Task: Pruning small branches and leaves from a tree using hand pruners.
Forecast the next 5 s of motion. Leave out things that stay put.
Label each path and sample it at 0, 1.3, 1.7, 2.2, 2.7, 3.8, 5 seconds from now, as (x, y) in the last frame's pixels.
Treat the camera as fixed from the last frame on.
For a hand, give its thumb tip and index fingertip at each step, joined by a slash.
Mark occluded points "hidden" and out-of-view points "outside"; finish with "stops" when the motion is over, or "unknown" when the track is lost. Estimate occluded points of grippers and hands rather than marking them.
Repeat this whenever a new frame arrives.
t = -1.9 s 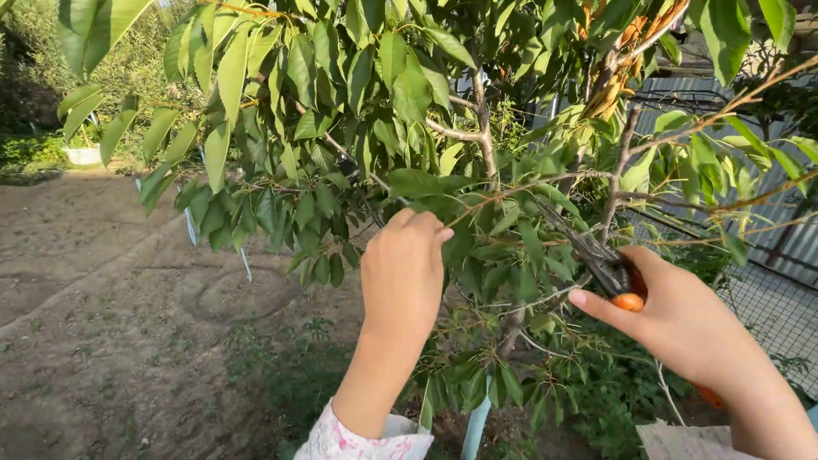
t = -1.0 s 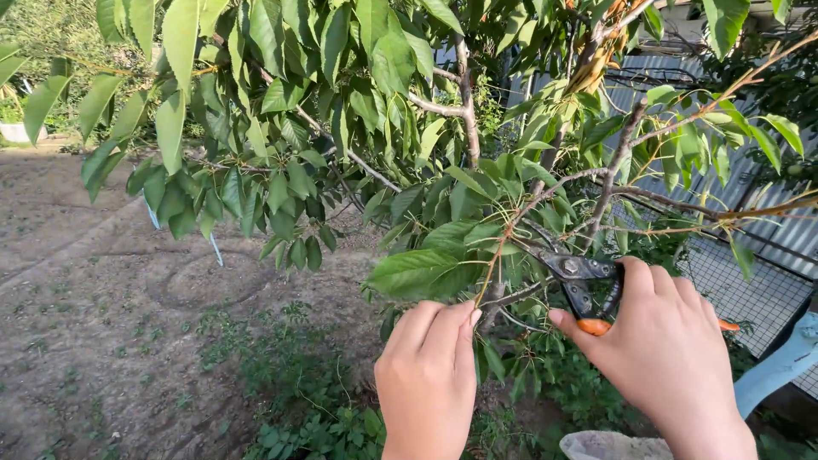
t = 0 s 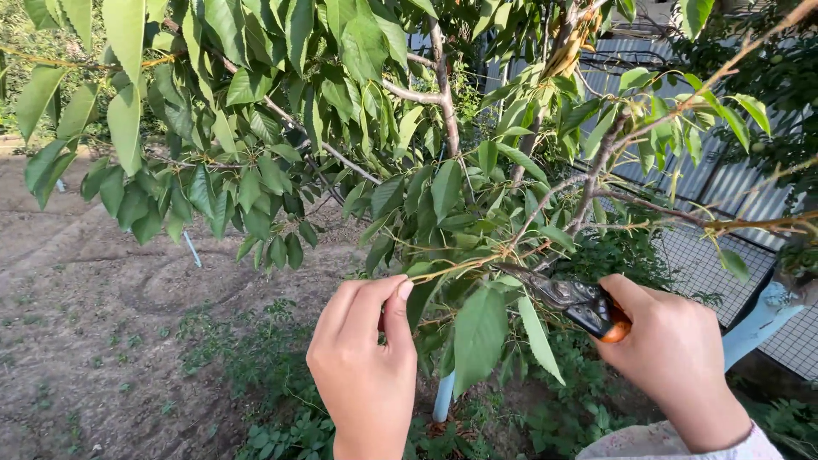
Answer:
orange-handled pruning shears: (591, 308) (583, 229) (568, 250) (558, 303) (525, 298) (512, 347) (548, 249)
thin leafy tree branch: (504, 254) (486, 211) (478, 216) (472, 228) (476, 230) (485, 235) (478, 224)
left hand: (400, 291)/(398, 283) (438, 311)/(431, 306) (436, 311)/(429, 306) (426, 315)/(422, 311) (436, 316)/(429, 314) (443, 319)/(436, 318) (449, 313)/(439, 313)
right hand: (603, 320)/(605, 286) (581, 260)/(616, 208) (556, 270)/(599, 265) (528, 317)/(562, 279) (494, 314)/(533, 298) (482, 364)/(514, 358) (580, 282)/(569, 210)

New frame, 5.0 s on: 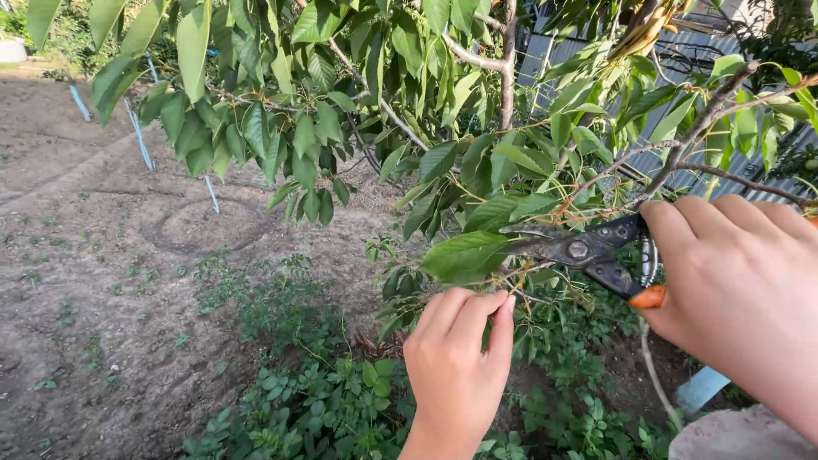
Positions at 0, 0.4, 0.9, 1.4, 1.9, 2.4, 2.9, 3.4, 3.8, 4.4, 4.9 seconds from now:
orange-handled pruning shears: (619, 253) (667, 268) (620, 230) (627, 344) (601, 326) (601, 385) (577, 359) (597, 337) (611, 321) (588, 295) (604, 322)
thin leafy tree branch: (559, 215) (561, 221) (556, 212) (560, 220) (564, 225) (576, 232) (577, 233) (576, 229) (573, 226) (572, 223) (579, 216)
left hand: (509, 303)/(499, 301) (513, 312)/(503, 310) (516, 306)/(504, 306) (516, 308)/(505, 308) (522, 320)/(513, 321) (518, 328)/(510, 327) (522, 327)/(514, 326) (523, 332)/(518, 331) (525, 321)/(520, 326) (534, 318)/(528, 330) (533, 309)/(526, 311)
right hand: (647, 292)/(653, 216) (710, 310)/(705, 234) (666, 253)/(676, 204) (641, 357)/(607, 404) (576, 331)/(589, 378) (599, 414)/(574, 412) (568, 370)/(534, 404) (589, 345)/(559, 378) (601, 322)/(582, 375) (572, 279)/(580, 345) (592, 328)/(599, 378)

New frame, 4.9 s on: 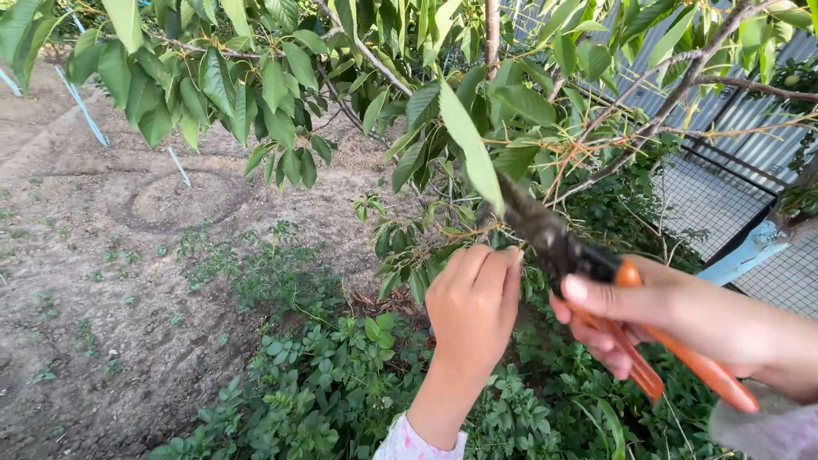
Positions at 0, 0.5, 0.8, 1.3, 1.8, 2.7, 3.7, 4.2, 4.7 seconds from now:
orange-handled pruning shears: (588, 268) (735, 169) (716, 181) (695, 174) (685, 155) (710, 172) (702, 161) (667, 182) (702, 217)
thin leafy tree branch: (566, 158) (584, 184) (585, 186) (584, 188) (590, 188) (593, 197) (584, 196) (569, 192) (590, 202)
left hand: (517, 258)/(510, 260) (528, 280)/(520, 287) (532, 279)/(522, 288) (533, 279)/(521, 291) (532, 275)/(524, 284) (525, 294)/(513, 303) (527, 296)/(515, 306) (525, 302)/(516, 309) (528, 303)/(514, 314)
right hand: (576, 275)/(582, 323) (721, 211)/(766, 132) (696, 219)/(731, 157) (709, 211)/(757, 156) (736, 190)/(762, 130) (669, 201)/(734, 247) (681, 204)/(786, 161) (676, 204)/(730, 197) (669, 227)/(703, 260)

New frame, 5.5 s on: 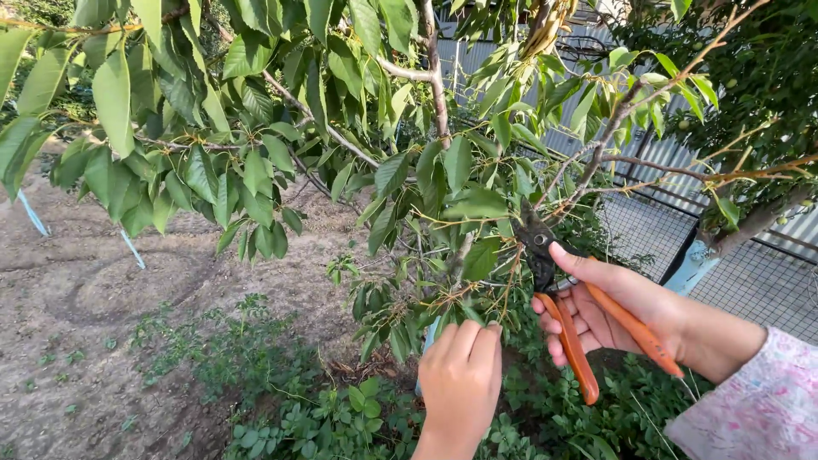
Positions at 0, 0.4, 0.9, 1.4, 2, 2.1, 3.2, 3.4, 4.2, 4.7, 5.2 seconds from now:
orange-handled pruning shears: (557, 272) (571, 277) (545, 302) (541, 322) (552, 332) (551, 331) (632, 296) (615, 297) (608, 267) (610, 273) (595, 284)
thin leafy tree branch: (520, 245) (521, 249) (528, 245) (536, 251) (542, 246) (540, 244) (531, 235) (531, 239) (539, 238) (555, 239) (557, 234)
left hand: (496, 335)/(492, 337) (497, 339)/(495, 340) (500, 349)/(499, 346) (499, 349)/(499, 349) (500, 351)/(501, 349) (501, 350)/(501, 348) (513, 339)/(503, 358) (518, 338)/(509, 357) (526, 344)/(524, 347) (541, 348)/(540, 351) (546, 359)/(544, 356)
right hand: (553, 244)/(536, 311) (560, 255)/(561, 318) (551, 282)/(522, 338) (546, 294)/(515, 355) (544, 320)/(523, 367) (549, 314)/(524, 367) (624, 302)/(624, 330) (603, 307)/(634, 340) (579, 269)/(630, 301) (577, 244)/(612, 322) (562, 289)/(611, 335)

